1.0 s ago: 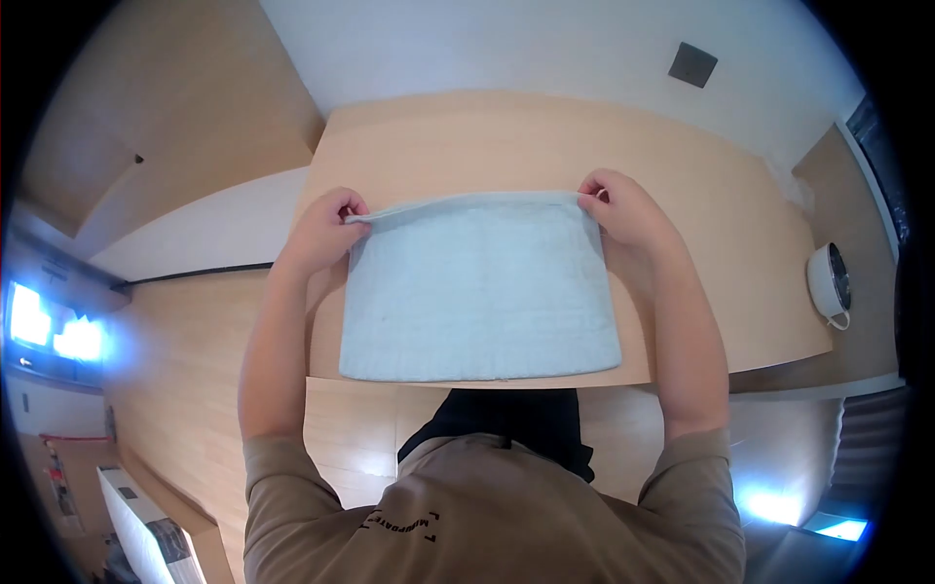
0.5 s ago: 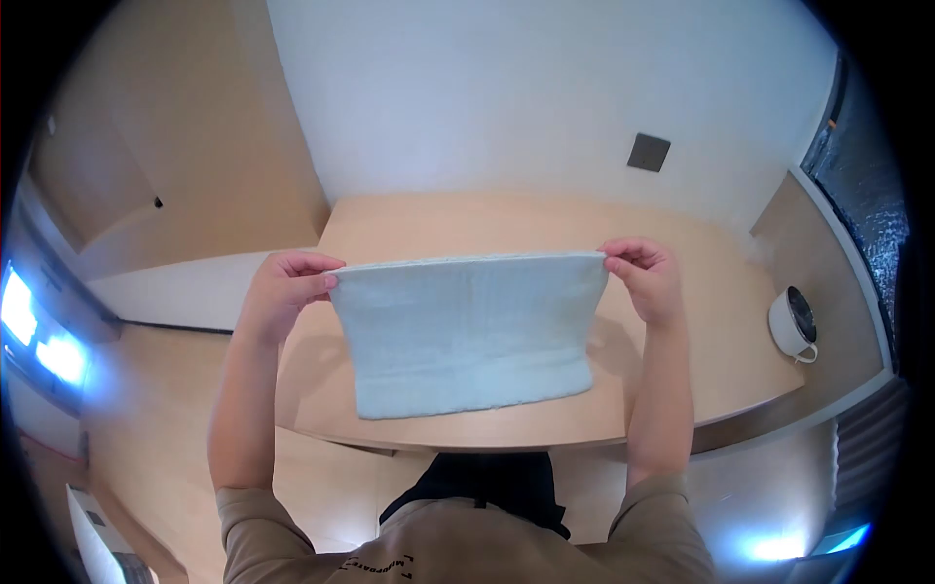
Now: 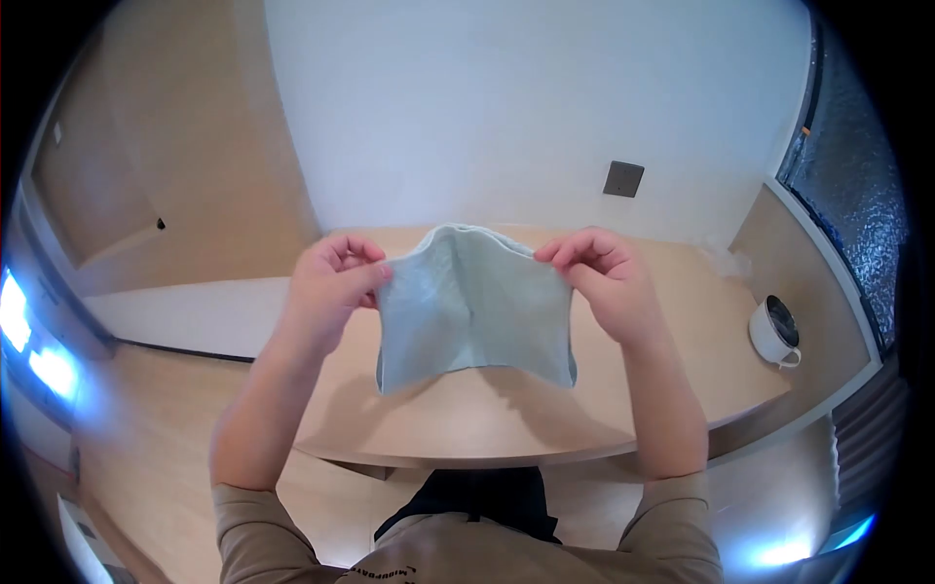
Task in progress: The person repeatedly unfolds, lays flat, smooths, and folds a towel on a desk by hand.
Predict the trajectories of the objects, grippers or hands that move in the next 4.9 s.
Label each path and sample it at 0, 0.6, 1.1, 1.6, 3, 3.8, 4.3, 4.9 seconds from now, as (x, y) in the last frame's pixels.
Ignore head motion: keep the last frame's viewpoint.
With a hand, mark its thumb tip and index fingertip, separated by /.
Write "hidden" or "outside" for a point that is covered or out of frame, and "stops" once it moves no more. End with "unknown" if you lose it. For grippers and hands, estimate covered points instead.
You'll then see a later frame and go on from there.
light blue towel: (473, 304) (476, 260) (478, 347) (469, 356) (477, 359) (456, 381) (454, 396) (465, 437)
left hand: (382, 263)/(374, 253) (332, 208)/(335, 193) (394, 425)/(395, 415) (420, 407)/(392, 359) (463, 347)/(457, 301) (434, 448)/(447, 368) (419, 460)/(435, 446) (411, 497)/(422, 485)
right hand: (565, 262)/(560, 252) (627, 206)/(622, 192) (589, 389)/(593, 370) (520, 358)/(519, 314) (480, 324)/(482, 284) (543, 426)/(522, 373) (552, 454)/(528, 434) (551, 493)/(530, 482)

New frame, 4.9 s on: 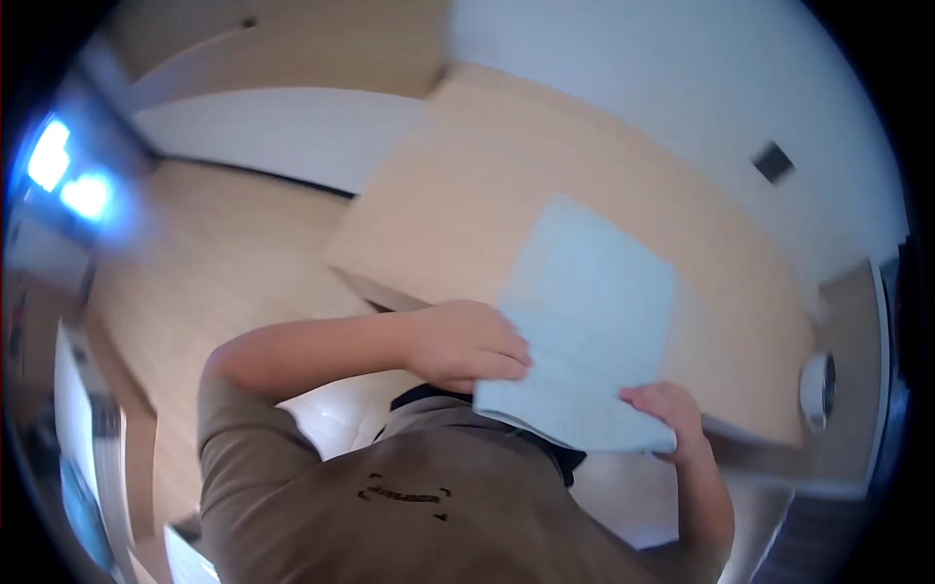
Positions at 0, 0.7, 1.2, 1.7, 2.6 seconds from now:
light blue towel: (584, 328) (596, 316) (612, 305) (608, 300) (654, 416)
left hand: (498, 383)/(517, 372) (554, 267)/(555, 246) (569, 327)/(585, 269) (589, 315)/(605, 253) (547, 308)/(554, 260)
right hand: (637, 427)/(630, 407) (669, 301)/(673, 302) (651, 310)/(670, 280) (607, 307)/(628, 261) (674, 440)/(666, 410)

